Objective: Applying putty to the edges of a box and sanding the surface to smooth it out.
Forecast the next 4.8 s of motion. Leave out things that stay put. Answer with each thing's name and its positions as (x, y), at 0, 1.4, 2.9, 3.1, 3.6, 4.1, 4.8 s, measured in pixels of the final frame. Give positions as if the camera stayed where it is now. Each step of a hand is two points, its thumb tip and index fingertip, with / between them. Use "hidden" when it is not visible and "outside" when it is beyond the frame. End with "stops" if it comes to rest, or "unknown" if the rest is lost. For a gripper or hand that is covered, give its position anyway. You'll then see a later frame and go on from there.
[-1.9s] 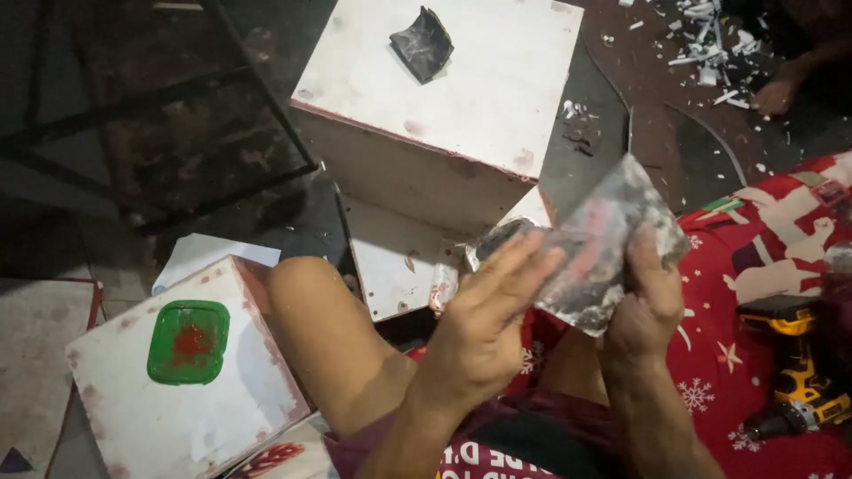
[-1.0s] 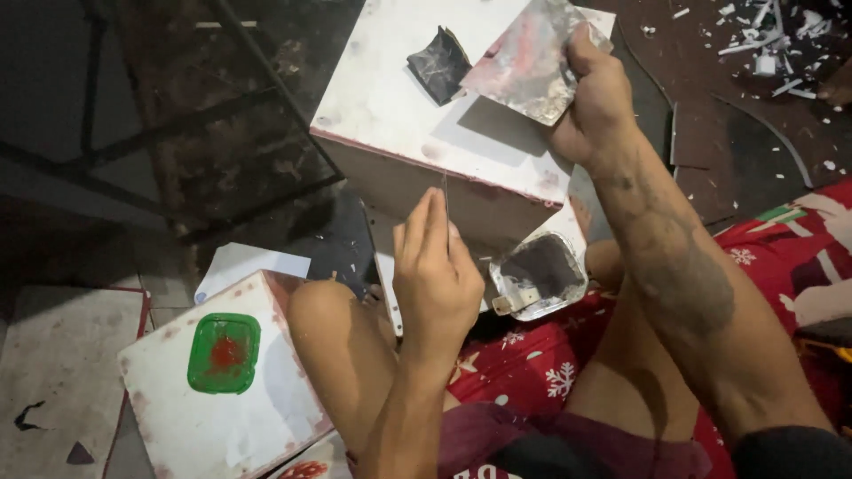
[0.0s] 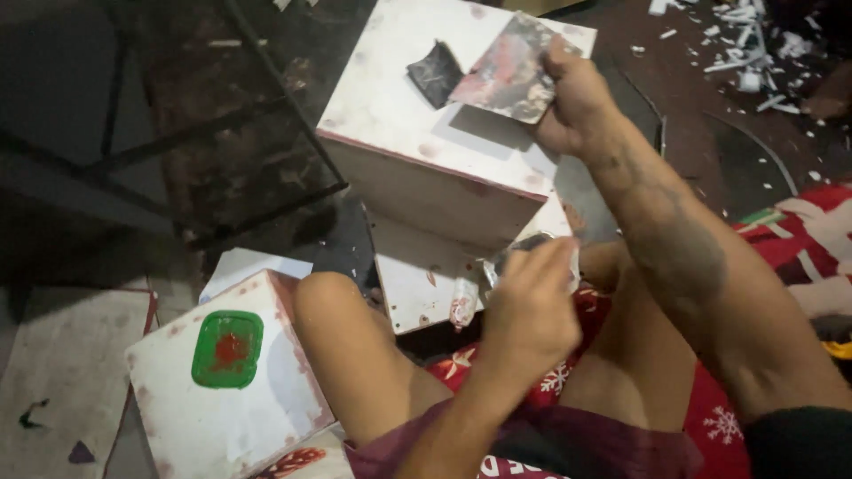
large putty-stained metal scraper: (513, 72) (688, 254) (788, 314) (743, 304) (786, 339) (687, 292) (725, 369)
small gray putty scraper: hidden (543, 282) (549, 311) (546, 315) (540, 324) (535, 333) (638, 369)
left hand: (560, 289)/(572, 240) (522, 342)/(574, 281) (516, 348)/(566, 300) (374, 209)/(383, 184) (619, 314)/(622, 304) (513, 337)/(518, 294) (606, 429)/(662, 405)
right hand: (552, 43)/(515, 52) (708, 242)/(692, 222) (818, 299)/(811, 277) (776, 297)/(760, 262) (811, 326)/(790, 314) (736, 324)/(690, 254) (723, 366)/(692, 337)

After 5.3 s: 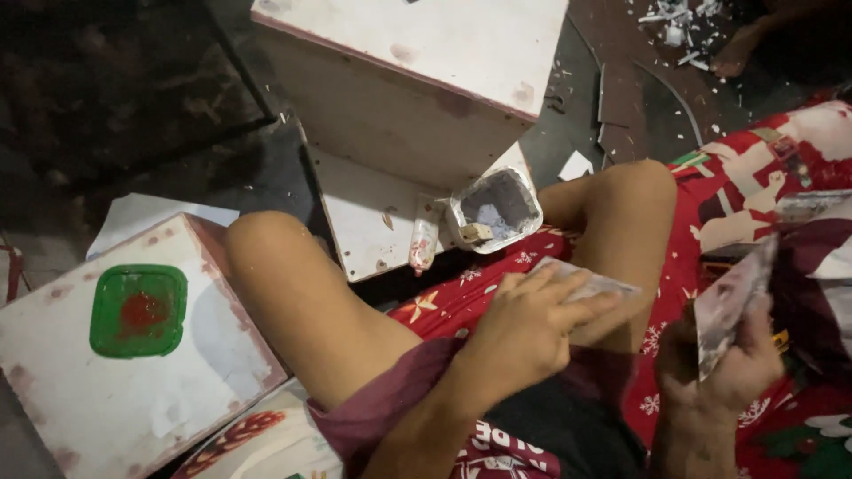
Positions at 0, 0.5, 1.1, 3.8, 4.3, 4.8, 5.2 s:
large putty-stained metal scraper: (735, 306) (722, 253) (674, 119) hidden hidden (166, 36) (136, 9)
small gray putty scraper: (588, 285) (453, 210) (193, 12) hidden hidden (151, 110) (135, 70)
dark folded sandpaper: outside outside outside outside outside outside (636, 105)
left hand: (570, 326)/(616, 297) (423, 274)/(429, 263) (228, 25)/(251, 36) unknown
right hand: (752, 295)/(746, 285) (767, 246)/(752, 209) (712, 140)/(676, 109) (548, 41)/(541, 62) outside outside (591, 105)/(645, 95)

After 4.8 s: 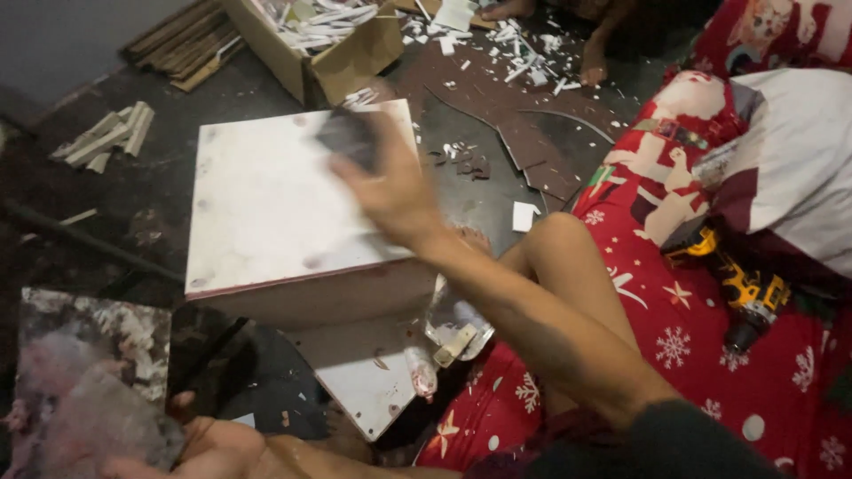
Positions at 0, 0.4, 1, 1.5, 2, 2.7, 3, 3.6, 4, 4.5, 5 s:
large putty-stained metal scraper: (93, 359) (60, 355) (166, 288) (182, 291) (165, 227) hidden hidden (227, 107) (222, 114) (204, 122) (195, 130)
small gray putty scraper: (104, 426) (78, 401) (162, 314) (175, 306) (153, 251) hidden hidden hidden hidden hidden (177, 121)
dark folded sandpaper: (349, 138) (490, 188) (457, 215) hidden hidden hidden hidden hidden hidden (392, 302) (453, 247)
white wooden box with putty spots: (306, 213) (306, 213) (314, 227) (309, 212) (338, 192) (312, 202) (306, 222) (306, 229) (298, 236) (278, 250) (272, 255)
left hand: (143, 446)/(175, 426) (142, 385)/(178, 373) (183, 318)/(213, 324) (210, 303)/(224, 295) (181, 259)/(224, 275) (207, 98)/(224, 118) (224, 87)/(230, 96) (226, 110)/(219, 135) (219, 119)/(217, 141) (192, 128)/(193, 139) (188, 136)/(189, 156)
right hand: (332, 170)/(356, 96) (457, 206)/(494, 175) (452, 217)/(458, 219) (418, 229)/(417, 229) (459, 245)/(459, 244) (463, 293)/(462, 291) (451, 305)/(450, 304) (395, 297)/(396, 301) (382, 309)/(384, 314) (392, 306)/(379, 308) (457, 251)/(456, 244)

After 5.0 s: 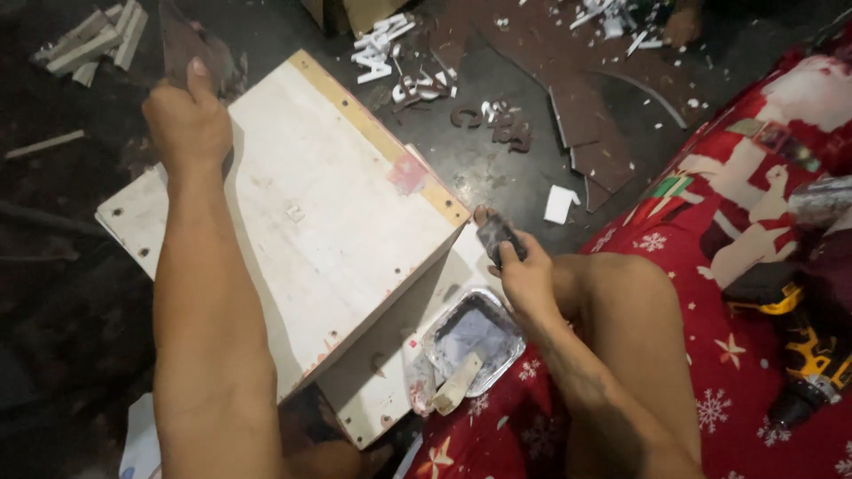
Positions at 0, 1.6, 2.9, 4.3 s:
large putty-stained metal scraper: (206, 60) (109, 337) (149, 314) (52, 345)
small gray putty scraper: (184, 47) (100, 382) (141, 357) (65, 402)
white wooden box with putty spots: (290, 226) (292, 244) (322, 256) (321, 271)
left hand: (196, 69)/(200, 92) (192, 358)/(160, 377) (167, 389)/(223, 313) (124, 455)/(148, 408)
right hand: (504, 246)/(503, 235) (454, 209)/(444, 205) (479, 227)/(470, 214) (489, 214)/(489, 241)

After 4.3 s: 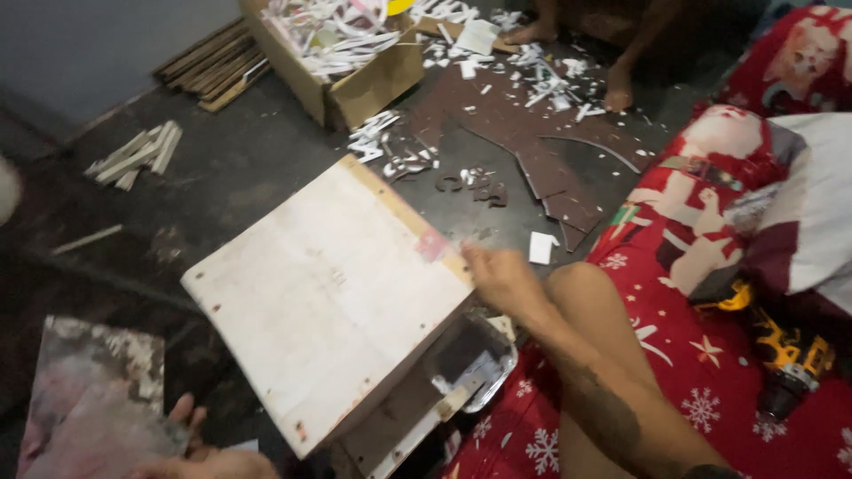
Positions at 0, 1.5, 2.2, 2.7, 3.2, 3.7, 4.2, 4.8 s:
large putty-stained metal scraper: (96, 386) (88, 386) (92, 376) (84, 381) (471, 328) (523, 286) (529, 320) (524, 341)
small gray putty scraper: (104, 439) (91, 467) (90, 456) (84, 471) (401, 371) (357, 366) (449, 387) (363, 388)
white wooden box with putty spots: (333, 306) (312, 322) (328, 311) stops
left hand: outside/(175, 446) (132, 469)/(107, 450) (128, 462)/(117, 434) (130, 473)/(115, 442) (403, 395)/(406, 375) (369, 394)/(357, 355) (442, 403)/(427, 341) (350, 417)/(318, 356)
right hand: (472, 249)/(474, 274) (404, 204)/(412, 205) (427, 167)/(419, 158) (473, 183)/(469, 193) (516, 352)/(468, 328) (555, 306)/(535, 283) (529, 344)/(521, 319) (549, 335)/(539, 332)

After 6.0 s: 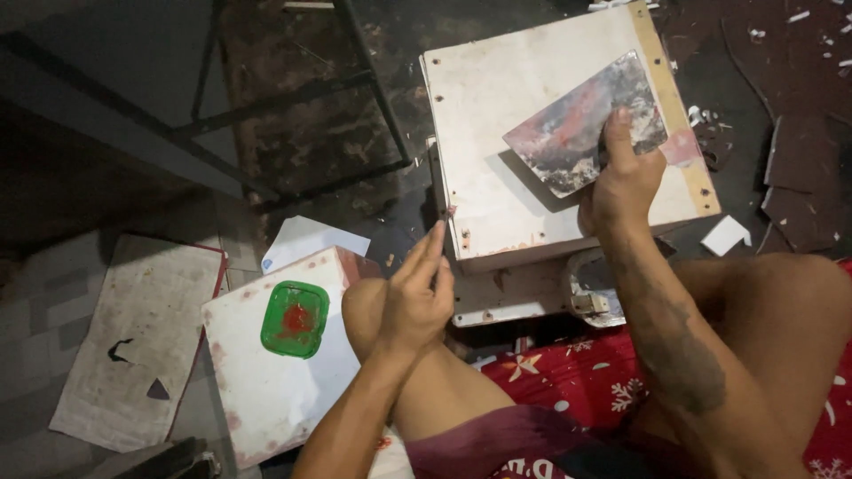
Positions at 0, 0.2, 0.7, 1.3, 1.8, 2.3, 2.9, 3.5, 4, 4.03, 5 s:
large putty-stained metal scraper: (586, 129) (587, 127) (580, 123) (564, 124) (562, 126) (564, 122) (571, 124) (567, 122) (545, 143) (545, 144) (540, 134)
small gray putty scraper: (445, 239) (451, 242) (445, 209) (450, 222) (423, 245) (436, 252) (436, 238) (458, 252) (475, 243) (475, 245) (438, 228)
left hand: (441, 262)/(443, 222) (452, 286)/(453, 244) (420, 249)/(452, 209) (434, 253)/(459, 226) (446, 286)/(467, 246) (417, 287)/(446, 245) (452, 285)/(470, 237) (435, 263)/(462, 231) (450, 270)/(469, 253) (447, 273)/(470, 255) (450, 284)/(483, 241)
right hand: (618, 117)/(621, 113) (615, 110)/(619, 105) (612, 115)/(607, 105) (587, 110)/(568, 147) (587, 109)/(571, 148) (588, 107)/(574, 152) (593, 105)/(577, 152) (589, 107)/(574, 148) (583, 116)/(576, 159) (583, 117)/(577, 155) (589, 128)/(558, 162)

